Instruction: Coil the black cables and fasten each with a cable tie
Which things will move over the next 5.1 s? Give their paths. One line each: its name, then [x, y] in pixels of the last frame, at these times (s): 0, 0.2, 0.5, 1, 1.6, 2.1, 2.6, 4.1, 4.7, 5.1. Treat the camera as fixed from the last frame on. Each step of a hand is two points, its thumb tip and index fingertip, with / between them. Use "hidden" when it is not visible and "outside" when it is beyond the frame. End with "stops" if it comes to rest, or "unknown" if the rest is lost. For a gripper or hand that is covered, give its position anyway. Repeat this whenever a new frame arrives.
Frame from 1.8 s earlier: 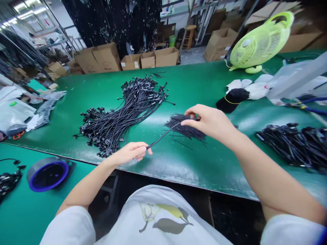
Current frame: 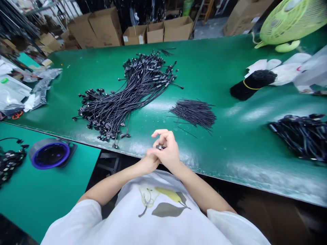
black cable with connectors: [160, 148] [166, 153] [166, 156] [155, 135] [168, 166] [163, 135] [175, 138] [155, 130] [158, 144] [160, 136]
thin black twist tie: hidden hidden hidden hidden hidden [213, 130] [175, 141] [155, 134] [159, 142] [160, 138]
left hand: [166, 157]/[168, 155] [167, 158]/[171, 159] [169, 150]/[170, 160] [159, 133]/[158, 142] [166, 170]/[161, 172] [163, 138]/[161, 145] [175, 139]/[176, 139] [153, 129]/[162, 128] [154, 137]/[163, 148] [161, 141]/[165, 133]
right hand: [149, 145]/[161, 142] [164, 127]/[164, 130] [171, 122]/[166, 129] [168, 141]/[159, 133] [167, 171]/[174, 177] [210, 130]/[210, 131] [180, 141]/[178, 142] [158, 134]/[158, 141] [162, 142]/[162, 147] [160, 138]/[163, 146]

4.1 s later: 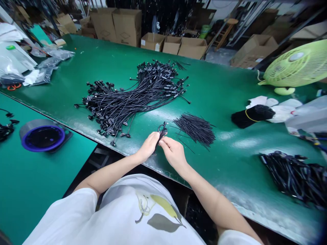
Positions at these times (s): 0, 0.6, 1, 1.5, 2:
black cable with connectors: [160, 135] [161, 150] [164, 142] [175, 149] [184, 151]
thin black twist tie: [159, 139] [163, 148] [163, 144] hidden hidden
left hand: [159, 134]/[167, 135] [160, 142]/[165, 155] [165, 147]/[168, 140] [177, 155]/[174, 159] [187, 154]/[180, 159]
right hand: [162, 140]/[160, 146] [165, 148]/[163, 154] [164, 145]/[164, 152] [177, 139]/[173, 140] [193, 132]/[195, 129]

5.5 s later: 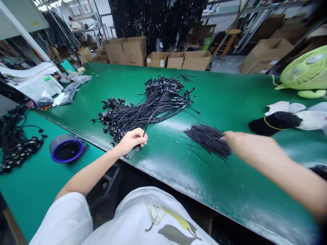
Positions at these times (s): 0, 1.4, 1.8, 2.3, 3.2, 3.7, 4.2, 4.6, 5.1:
black cable with connectors: [152, 117] [157, 132] [153, 134] [170, 150] [172, 157] [176, 164] [157, 145] [159, 143] [181, 164]
left hand: [148, 140]/[142, 143] [139, 127]/[145, 126] [132, 130]/[137, 125] [167, 156]/[172, 156] [175, 162]/[169, 171] [181, 163]/[179, 171] [162, 141]/[162, 146] [161, 138]/[163, 141] [183, 158]/[183, 170]
right hand: [222, 141]/[221, 145] [208, 148]/[203, 144] [214, 145]/[212, 147] [181, 160]/[186, 170] [181, 144]/[174, 147] [179, 138]/[176, 141] [167, 149]/[166, 143] [166, 151]/[164, 154] [195, 136]/[183, 138]

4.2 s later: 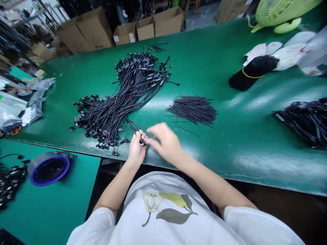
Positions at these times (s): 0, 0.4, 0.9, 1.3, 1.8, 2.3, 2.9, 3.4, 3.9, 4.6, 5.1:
black cable with connectors: [137, 135] [139, 132] [162, 148] [169, 155] [166, 164] [161, 147] [162, 137] [156, 139] [158, 149] [154, 148] [147, 142]
left hand: [142, 129]/[144, 134] [140, 127]/[143, 129] [163, 141]/[167, 151] [169, 152]/[169, 160] [169, 159]/[166, 170] [162, 150]/[160, 159] [162, 140]/[165, 136] [156, 141]/[162, 137] [159, 150]/[165, 152] [157, 151]/[163, 147] [141, 135]/[156, 138]
right hand: [147, 136]/[145, 130] [148, 138]/[146, 142] [167, 115]/[158, 120] [173, 130]/[166, 139] [170, 164]/[171, 159] [180, 131]/[177, 130] [165, 139]/[165, 142] [162, 145]/[161, 145] [162, 155]/[160, 152] [159, 148]/[162, 150] unknown

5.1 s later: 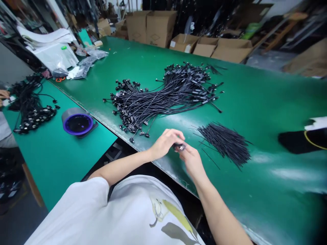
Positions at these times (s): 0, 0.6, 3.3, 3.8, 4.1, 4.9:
black cable with connectors: hidden hidden [148, 105] [191, 139] [161, 122] [167, 129]
left hand: [179, 137]/[187, 147] [184, 157]/[183, 147] [145, 119]/[147, 121] [168, 150]/[173, 153] [139, 118]/[148, 116] [153, 124]/[160, 126]

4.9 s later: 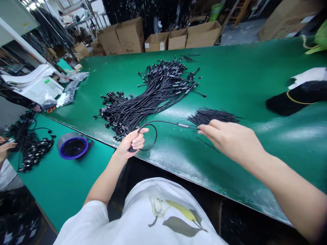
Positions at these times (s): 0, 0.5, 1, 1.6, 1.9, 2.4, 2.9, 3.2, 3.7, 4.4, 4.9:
black cable with connectors: [153, 131] [157, 134] [164, 136] [172, 152] [175, 154] [178, 153] [179, 163] [184, 161] [181, 146] [184, 143] [180, 153]
thin black twist tie: hidden hidden hidden hidden hidden hidden hidden hidden [240, 115] [177, 146] hidden
left hand: [139, 130]/[146, 130] [148, 130]/[154, 131] [159, 135]/[163, 146] [169, 157]/[168, 169] [176, 157]/[172, 166] [179, 153]/[177, 161] [180, 164]/[176, 170] [181, 162]/[175, 168] [181, 148]/[179, 155] [186, 148]/[189, 146] [180, 155]/[184, 152]
right hand: [199, 133]/[203, 133] [183, 153]/[180, 157] [170, 128]/[170, 133] [177, 137]/[166, 137] [174, 129]/[168, 141] [186, 124]/[178, 134] [184, 165]/[183, 166] [199, 145]/[194, 147] [245, 115]/[239, 118] [191, 155]/[189, 158] [181, 161]/[177, 158]

